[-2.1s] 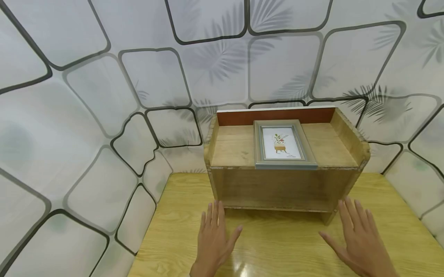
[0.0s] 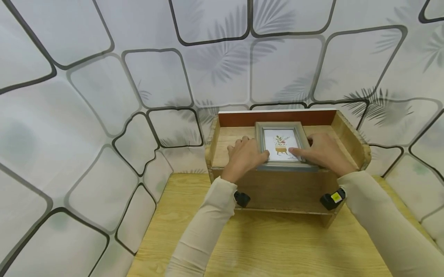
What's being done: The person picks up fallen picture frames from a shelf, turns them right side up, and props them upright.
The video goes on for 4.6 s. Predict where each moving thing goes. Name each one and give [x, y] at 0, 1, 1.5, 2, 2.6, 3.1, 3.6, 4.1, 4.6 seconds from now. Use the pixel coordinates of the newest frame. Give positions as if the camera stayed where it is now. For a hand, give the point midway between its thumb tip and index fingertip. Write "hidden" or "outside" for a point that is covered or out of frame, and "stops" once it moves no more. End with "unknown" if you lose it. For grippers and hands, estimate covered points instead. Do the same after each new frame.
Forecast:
gray picture frame with plant print: [282, 145] [285, 123] [287, 115] stops
left hand: [261, 157] [262, 131] [260, 118] [260, 120] [262, 123] [262, 123] [262, 125] [263, 128] [268, 132]
right hand: [297, 150] [302, 124] [307, 114] [307, 114] [310, 111] [281, 83] [275, 89] [276, 90] [275, 94]

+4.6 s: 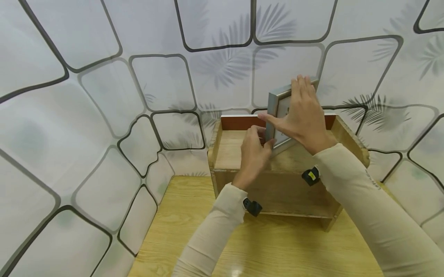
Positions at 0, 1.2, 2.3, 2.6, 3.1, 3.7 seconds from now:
gray picture frame with plant print: [289, 118] [287, 122] [282, 122] [278, 122] [274, 122] [273, 120]
left hand: [269, 135] [278, 138] [266, 147] [257, 146] [253, 146] [271, 139]
right hand: [277, 98] [282, 100] [273, 101] [265, 101] [259, 102] [271, 71]

